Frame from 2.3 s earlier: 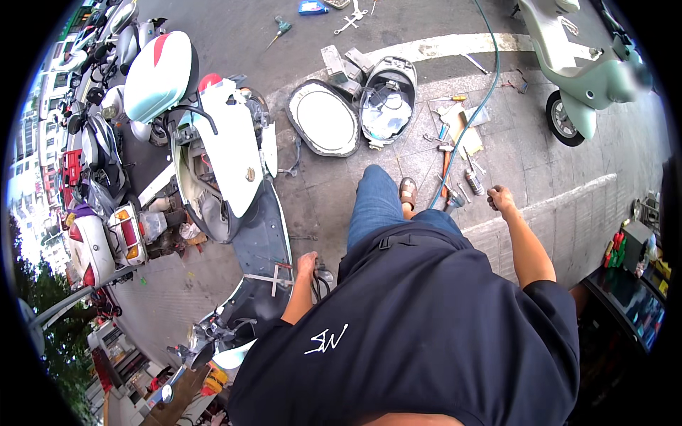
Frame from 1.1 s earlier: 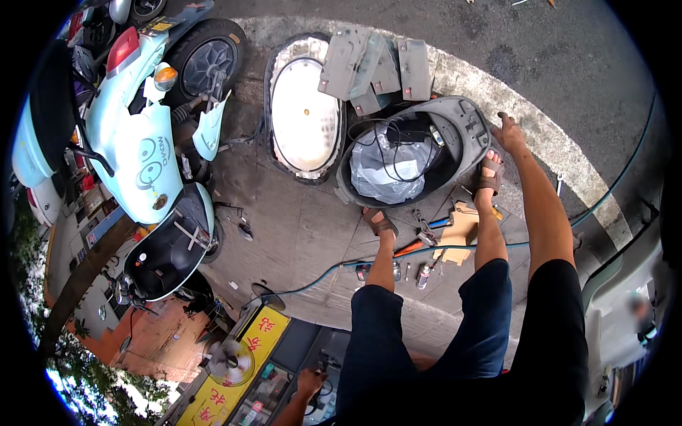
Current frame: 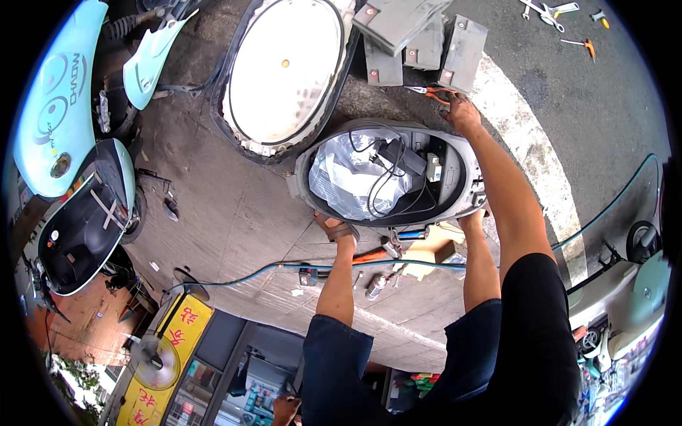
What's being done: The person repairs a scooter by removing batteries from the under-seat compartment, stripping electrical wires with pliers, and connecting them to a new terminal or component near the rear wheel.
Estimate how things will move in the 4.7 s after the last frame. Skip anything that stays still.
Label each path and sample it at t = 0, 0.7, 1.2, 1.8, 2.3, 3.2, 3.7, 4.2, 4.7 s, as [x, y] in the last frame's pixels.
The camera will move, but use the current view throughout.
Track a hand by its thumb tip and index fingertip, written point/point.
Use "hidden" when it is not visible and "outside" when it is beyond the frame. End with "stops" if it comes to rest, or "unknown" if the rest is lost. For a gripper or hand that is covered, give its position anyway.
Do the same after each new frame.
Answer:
orange-handled pliers: [432, 93] [421, 106] [366, 79] [341, 94] [434, 128] [556, 295] hidden hidden hidden
scooter seat with white underside: [285, 66] [285, 66] [292, 66] [249, 77] [338, 180] [376, 200] stops
left hand: [297, 398]/[296, 399] [321, 388]/[321, 385] [339, 398]/[339, 396] [360, 397]/[361, 396] [359, 394]/[362, 392] [494, 398]/[479, 394] unknown
right hand: [444, 114]/[451, 96] [434, 114]/[436, 116] [350, 95]/[369, 102] [309, 68]/[321, 73] [427, 164]/[429, 152] [557, 312]/[542, 309] unknown

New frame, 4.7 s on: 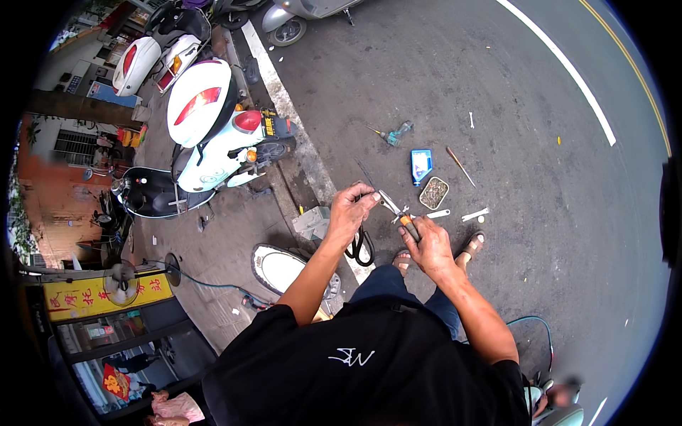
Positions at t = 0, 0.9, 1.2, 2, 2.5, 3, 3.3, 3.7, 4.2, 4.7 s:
orange-handled pliers: [402, 217] [478, 190] [496, 228] [452, 383] [403, 397] [339, 417] outside outside outside outside
black-handled scissors: [360, 244] [440, 242] [452, 306] [481, 416] [430, 421] outside outside outside outside outside
thin black rubber strip: [369, 179] [447, 175] [462, 237] outside [381, 420] outside outside outside hidden hidden
left hand: [377, 195]/[375, 197] [456, 193]/[449, 193] [463, 254]/[452, 253] outside/[455, 425] [392, 417]/[394, 417] outside outside outside outside outside
right hand: [403, 232]/[411, 225] [486, 194]/[489, 201] [502, 228]/[504, 230] [461, 386]/[463, 374] [413, 401]/[411, 388] [344, 421]/[338, 411] outside outside outside outside

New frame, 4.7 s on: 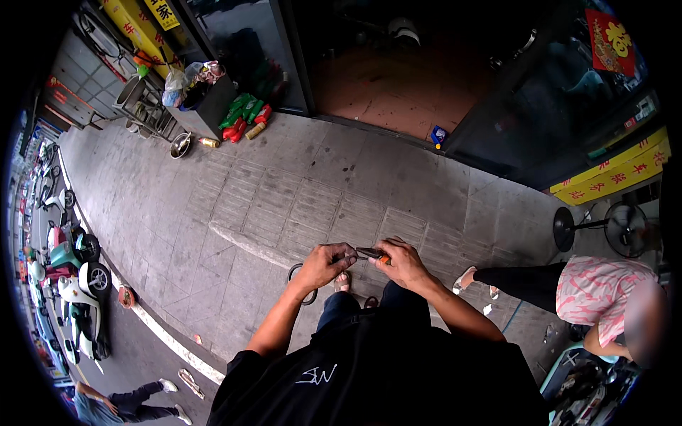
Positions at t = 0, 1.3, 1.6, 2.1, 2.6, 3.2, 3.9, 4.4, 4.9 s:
orange-handled pliers: [376, 256] [460, 127] [446, 58] [477, 18] [499, 25] [512, 43] hidden hidden hidden
black-handled scissors: [299, 281] [380, 19] [406, 12] [460, 8] [483, 17] [504, 26] [492, 41] [480, 55] [466, 53]
thin black rubber strip: hidden [396, 19] [418, 15] hidden hidden hidden [500, 41] hidden hidden
left hand: [351, 262]/[350, 258] [387, 14]/[387, 15] [415, 12]/[414, 12] [473, 14]/[473, 14] [492, 19]/[492, 21] [513, 29]/[514, 32] [505, 44]/[505, 46] [483, 53]/[483, 55] [481, 71]/[484, 71]
right hand: [373, 262]/[378, 249] [455, 124]/[454, 128] [447, 59]/[447, 60] [474, 16]/[475, 18] [497, 23]/[497, 25] [508, 39]/[509, 42] [490, 38]/[490, 41] [478, 51]/[477, 53] [467, 49]/[466, 50]

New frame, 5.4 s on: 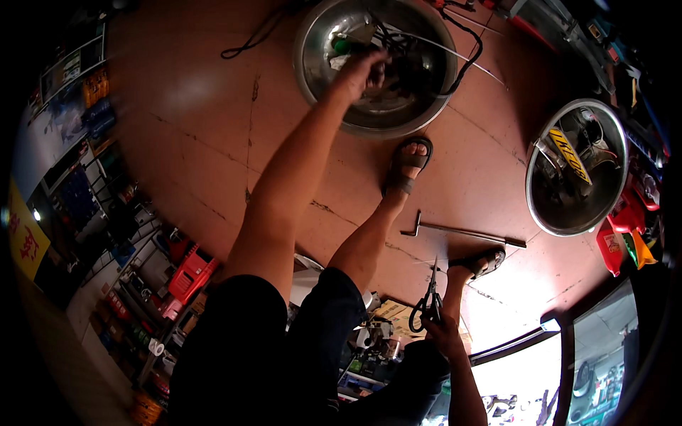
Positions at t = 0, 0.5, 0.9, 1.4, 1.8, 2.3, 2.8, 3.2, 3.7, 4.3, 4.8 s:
orange-handled pliers: hidden hidden hidden hidden [490, 311] [472, 392] hidden hidden hidden hidden hidden
black-handled scissors: [428, 301] [429, 303] [433, 301] [455, 291] [487, 301] [493, 378] hidden hidden outside outside outside
black-handled tire plug needle tool: hidden hidden hidden [387, 166] [447, 334] [465, 397] hidden hidden outside outside outside
left hand: [384, 58]/[387, 64] [391, 93]/[385, 86] [397, 92]/[390, 87] [399, 167]/[392, 152] [435, 337]/[435, 328] [479, 388]/[474, 386] unknown
right hand: [424, 321]/[426, 317] [424, 320]/[426, 313] [430, 320]/[432, 315] [449, 309]/[453, 300] [475, 319]/[474, 312] [482, 389]/[477, 380] unknown

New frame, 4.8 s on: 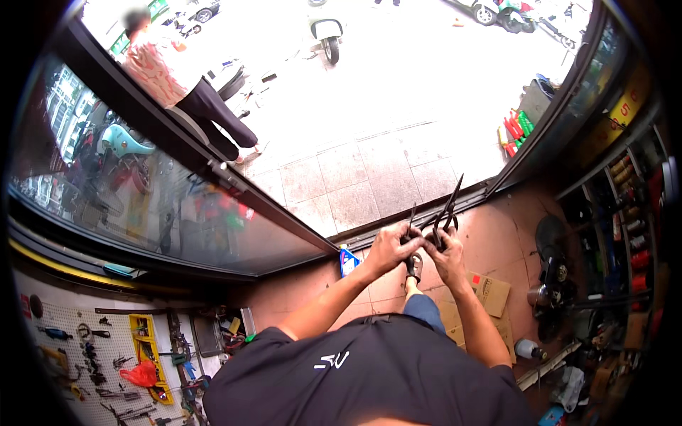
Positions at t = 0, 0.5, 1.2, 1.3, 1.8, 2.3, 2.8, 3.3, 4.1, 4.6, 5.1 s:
black-handled scissors: [447, 217] [396, 109] [403, 29] [402, 22] outside outside outside outside outside outside outside
thin black rubber strip: hidden hidden hidden hidden hidden outside [367, 24] [359, 7] outside outside outside
black-handled tire plug needle tool: [409, 234] [380, 125] [389, 30] [389, 21] outside outside [364, 23] outside outside outside outside
left hand: [421, 241]/[418, 234] [387, 121]/[383, 119] [394, 28]/[392, 30] [393, 18]/[392, 21] outside outside [363, 21]/[364, 25] outside outside outside outside
right hand: [424, 243]/[428, 236] [392, 126]/[394, 122] [397, 31]/[400, 32] [396, 23]/[400, 23] outside outside outside outside outside outside outside

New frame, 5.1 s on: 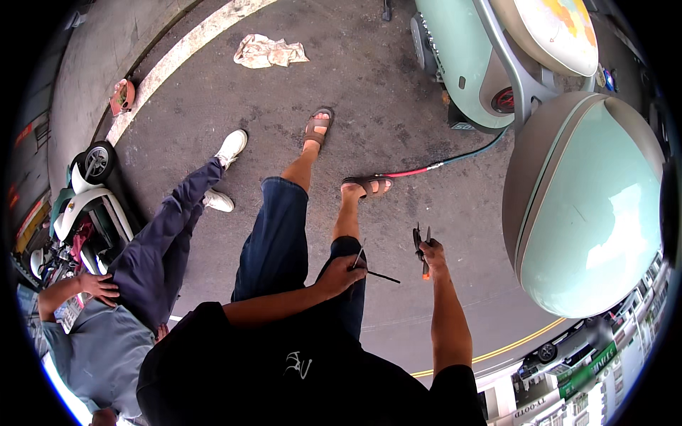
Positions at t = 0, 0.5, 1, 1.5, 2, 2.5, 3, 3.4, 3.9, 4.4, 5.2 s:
orange-handled pliers: [426, 261] [401, 140] [416, 150] [414, 159] [414, 159] [414, 159] [414, 159] [414, 159] [414, 159] [414, 159] hidden
black-handled scissors: [418, 241] [392, 143] [398, 142] stops
thin black rubber strip: [383, 277] [400, 205] [411, 149] [417, 109] [424, 121] [430, 125] [427, 135] [428, 139] [432, 138] [439, 146] [450, 159]
black-handled tire plug needle tool: [356, 261] [378, 133] [405, 111] [408, 107] [406, 118] [408, 126] [405, 136] [405, 139] [415, 143] [430, 142] [424, 157]
left hand: [363, 272]/[364, 272] [382, 145]/[381, 143] [411, 116]/[410, 116] [416, 111]/[416, 110] [420, 112]/[419, 121] [422, 122]/[419, 132] [421, 134]/[415, 142] [422, 138]/[414, 146] [427, 141]/[420, 148] [439, 136]/[434, 145] [444, 154]/[440, 160]
right hand: [418, 242]/[419, 244] [397, 147]/[403, 145] [414, 141]/[420, 140] [419, 116]/[423, 115] [427, 120]/[428, 117] [431, 126]/[431, 123] [428, 137]/[430, 135] [428, 139]/[428, 139] [433, 139]/[430, 137] [444, 142]/[442, 143] [446, 159]/[448, 162]

